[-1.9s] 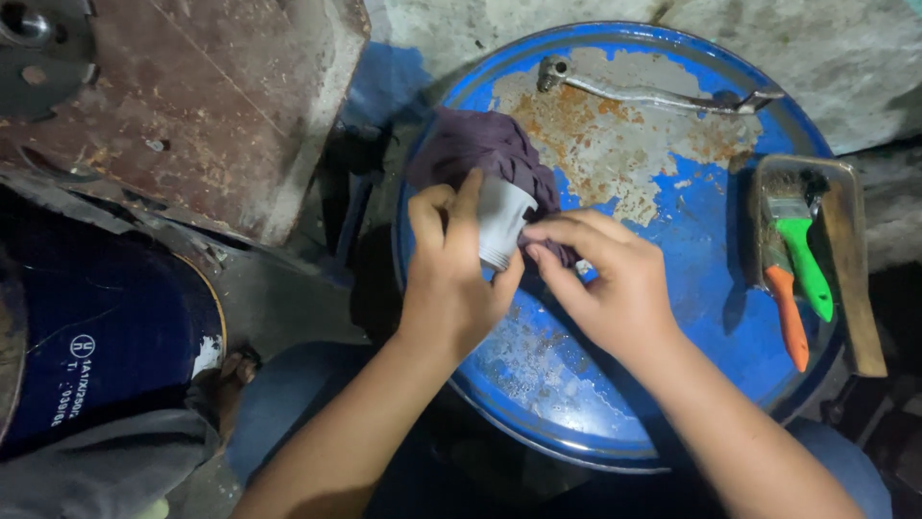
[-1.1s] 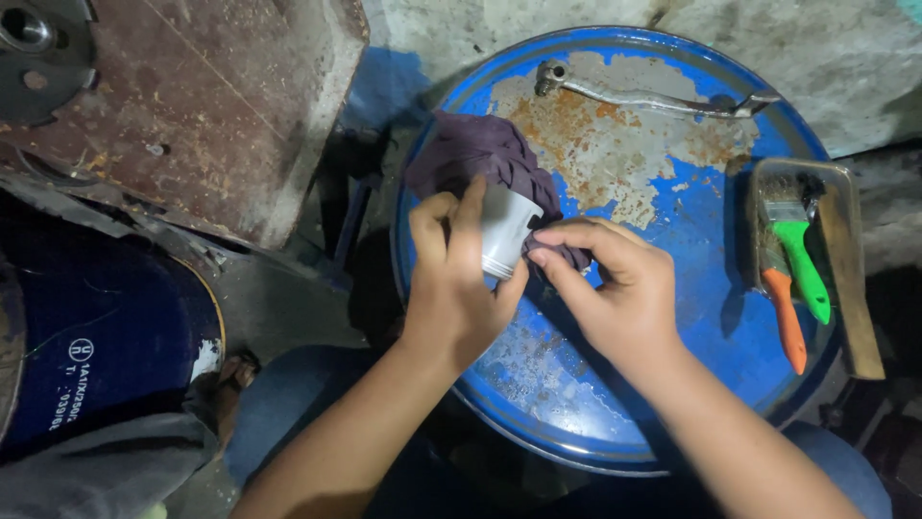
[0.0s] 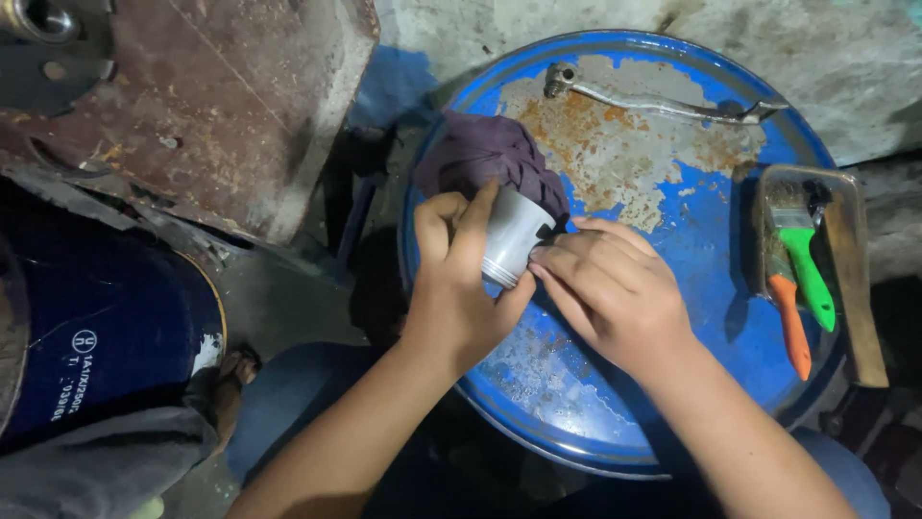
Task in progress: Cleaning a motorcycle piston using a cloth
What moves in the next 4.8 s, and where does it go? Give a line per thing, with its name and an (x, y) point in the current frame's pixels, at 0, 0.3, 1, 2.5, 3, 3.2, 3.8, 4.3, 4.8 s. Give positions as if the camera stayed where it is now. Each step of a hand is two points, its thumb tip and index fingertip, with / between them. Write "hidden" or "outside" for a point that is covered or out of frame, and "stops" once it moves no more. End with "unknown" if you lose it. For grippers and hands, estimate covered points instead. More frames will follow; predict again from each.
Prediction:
silver metal piston: (511, 236) (502, 228) (518, 238) (525, 212) (499, 253) (494, 251) (545, 261) (505, 238) (542, 251)
left hand: (521, 268)/(492, 185) (522, 260)/(483, 180) (524, 261)/(496, 189) (536, 253)/(505, 161) (525, 211)/(514, 196) (501, 223)/(498, 198) (545, 279)/(562, 219) (519, 270)/(497, 160) (533, 298)/(547, 196)
right hand: (536, 263)/(534, 260) (534, 261)/(526, 247) (541, 262)/(541, 254) (564, 236)/(562, 221) (531, 262)/(530, 249) (533, 262)/(532, 251) (568, 247)/(558, 230) (553, 264)/(547, 245) (564, 253)/(553, 250)

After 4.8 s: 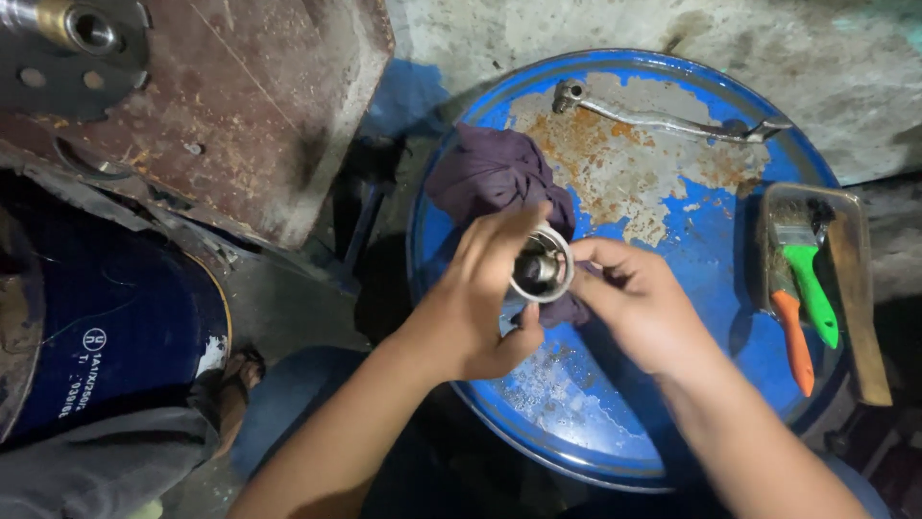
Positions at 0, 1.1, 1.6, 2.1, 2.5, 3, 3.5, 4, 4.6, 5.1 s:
silver metal piston: (539, 264) (507, 259) (518, 260) (509, 257) (516, 265) (523, 273) (505, 253) (514, 266) (513, 263) (514, 272)
left hand: (530, 310)/(544, 211) (512, 284)/(507, 189) (523, 305)/(512, 191) (521, 300)/(505, 185) (528, 305)/(507, 186) (536, 312)/(514, 197) (524, 284)/(491, 174) (533, 302)/(506, 188) (522, 305)/(498, 187) (520, 304)/(515, 196)
right hand: (562, 267)/(550, 263) (551, 276)/(548, 263) (556, 276)/(554, 260) (551, 270)/(552, 253) (568, 281)/(558, 255) (556, 286)/(562, 281) (560, 277)/(570, 238) (558, 287)/(559, 271) (554, 284)/(554, 261) (559, 300)/(561, 267)

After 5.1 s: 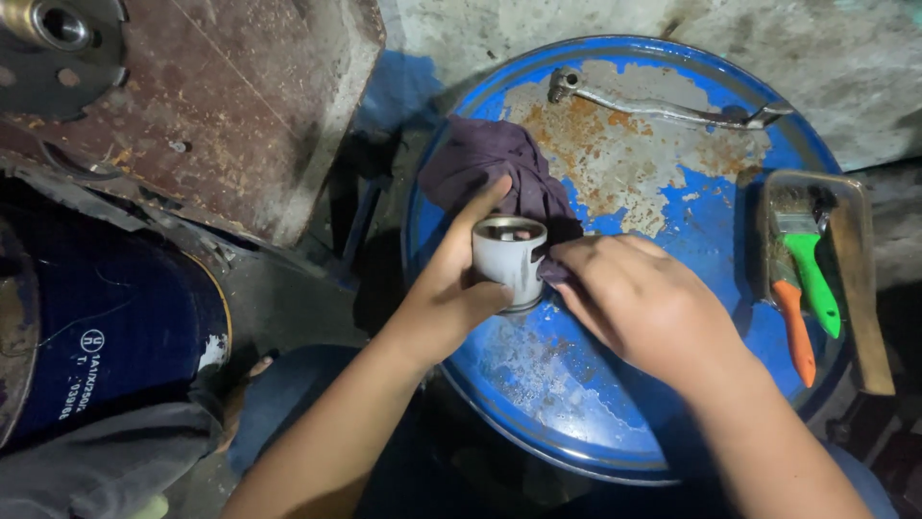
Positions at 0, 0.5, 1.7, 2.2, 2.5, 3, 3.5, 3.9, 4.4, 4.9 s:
silver metal piston: (509, 261) (520, 268) (537, 277) (537, 279) (538, 277) (533, 267) (470, 227) (459, 222) (487, 237) (520, 248)
purple cloth: (519, 179) (524, 181) (503, 173) (499, 173) (499, 173) (494, 174) (512, 189) (513, 188) (512, 182) (500, 178)
left hand: (514, 293)/(509, 183) (517, 317)/(511, 191) (527, 299)/(547, 204) (526, 314)/(546, 196) (524, 308)/(555, 207) (529, 292)/(548, 221) (509, 234)/(484, 184) (491, 227)/(466, 188) (517, 258)/(480, 215) (510, 256)/(505, 231)
right hand: (554, 289)/(556, 254) (551, 285)/(543, 295) (539, 273)/(528, 265) (576, 262)/(566, 254) (589, 252)/(584, 241) (603, 231)/(590, 216) (522, 277)/(531, 272) (538, 262)/(539, 256) (520, 299)/(522, 209) (515, 279)/(532, 216)

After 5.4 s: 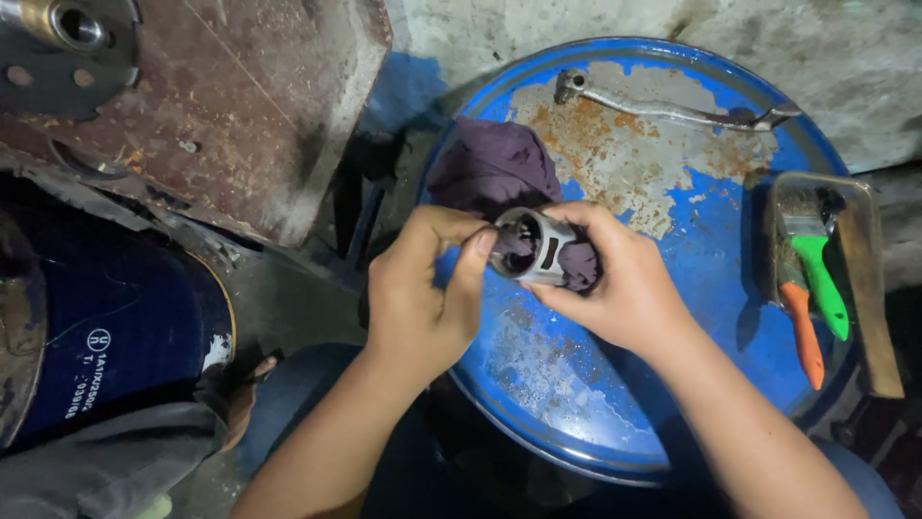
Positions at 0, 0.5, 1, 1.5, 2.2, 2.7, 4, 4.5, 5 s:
silver metal piston: (532, 247) (539, 223) (493, 223) (479, 215) (515, 250) (521, 254) (518, 236) (550, 261) (531, 253)
purple cloth: (507, 182) (527, 166) (531, 184) (570, 211) (593, 227) (526, 192) (539, 194) (520, 183) (523, 191)
left hand: (482, 236)/(480, 229) (481, 214)/(483, 181) (521, 216)/(508, 190) (464, 183)/(495, 192) (532, 235)/(532, 217) (533, 234)/(534, 214) (484, 199)/(548, 206) (507, 216)/(569, 213) (485, 220)/(554, 214)
right hand: (532, 285)/(551, 216) (522, 275)/(561, 207) (529, 268)/(546, 240) (700, 186)/(687, 206) (729, 177)/(700, 162) (602, 248)/(609, 230) (609, 271)/(618, 235) (624, 233)/(605, 212) (615, 285)/(597, 258)

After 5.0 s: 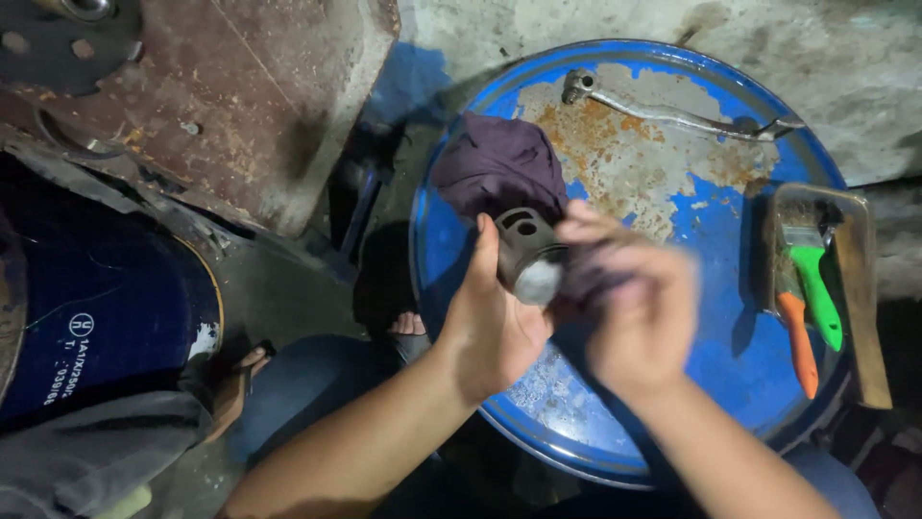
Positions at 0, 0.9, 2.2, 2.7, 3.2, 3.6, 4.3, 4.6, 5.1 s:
silver metal piston: (530, 255) (539, 256) (522, 284) (517, 287) (506, 290) (508, 293) (516, 309) (506, 291) (521, 313)
left hand: (485, 220)/(555, 217) (495, 213)/(553, 202) (478, 197)/(538, 204) (477, 237)/(516, 202) (510, 315)/(523, 227) (504, 311)/(521, 228) (501, 336)/(526, 243) (507, 332)/(526, 238) (515, 372)/(536, 247)
right hand: (620, 293)/(602, 264) (697, 234)/(667, 182) (583, 260)/(548, 221) (579, 266)/(585, 231) (547, 309)/(544, 290) (548, 312)/(546, 290) (541, 294)/(536, 277) (540, 321)/(531, 306) (543, 296)/(538, 275)

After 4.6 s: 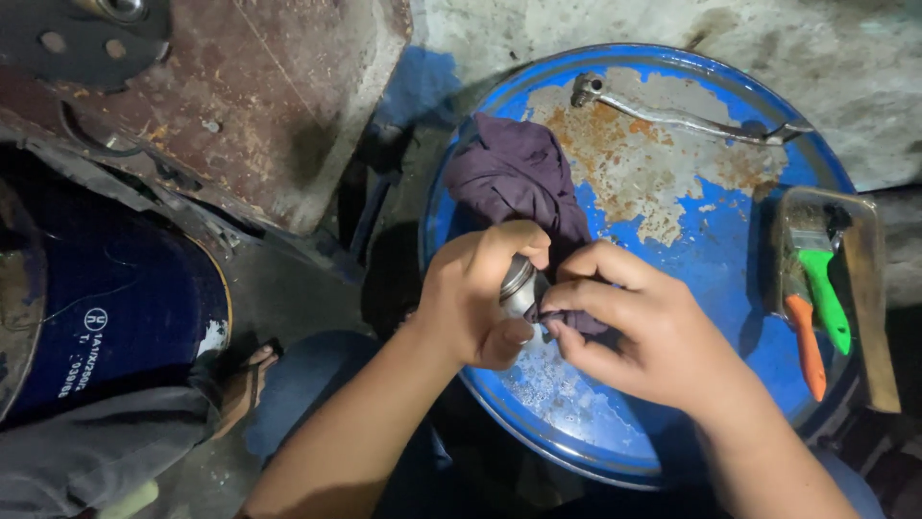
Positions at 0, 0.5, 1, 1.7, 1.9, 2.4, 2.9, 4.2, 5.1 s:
silver metal piston: (521, 293) (535, 314) (539, 314) (519, 321) (514, 348) (536, 280) (528, 274) (514, 276) (518, 292)
left hand: (524, 332)/(541, 240) (531, 372)/(551, 250) (531, 369)/(551, 242) (508, 232)/(550, 236) (522, 215)/(562, 273) (526, 217)/(557, 252) (498, 207)/(556, 261) (495, 196)/(559, 274) (505, 218)/(549, 283)
right hand: (554, 322)/(545, 307) (557, 298)/(552, 277) (577, 288)/(574, 269) (563, 347)/(540, 333) (555, 384)/(534, 335) (552, 322)/(566, 247) (560, 311)/(574, 260) (574, 294)/(565, 278) (607, 291)/(599, 277)

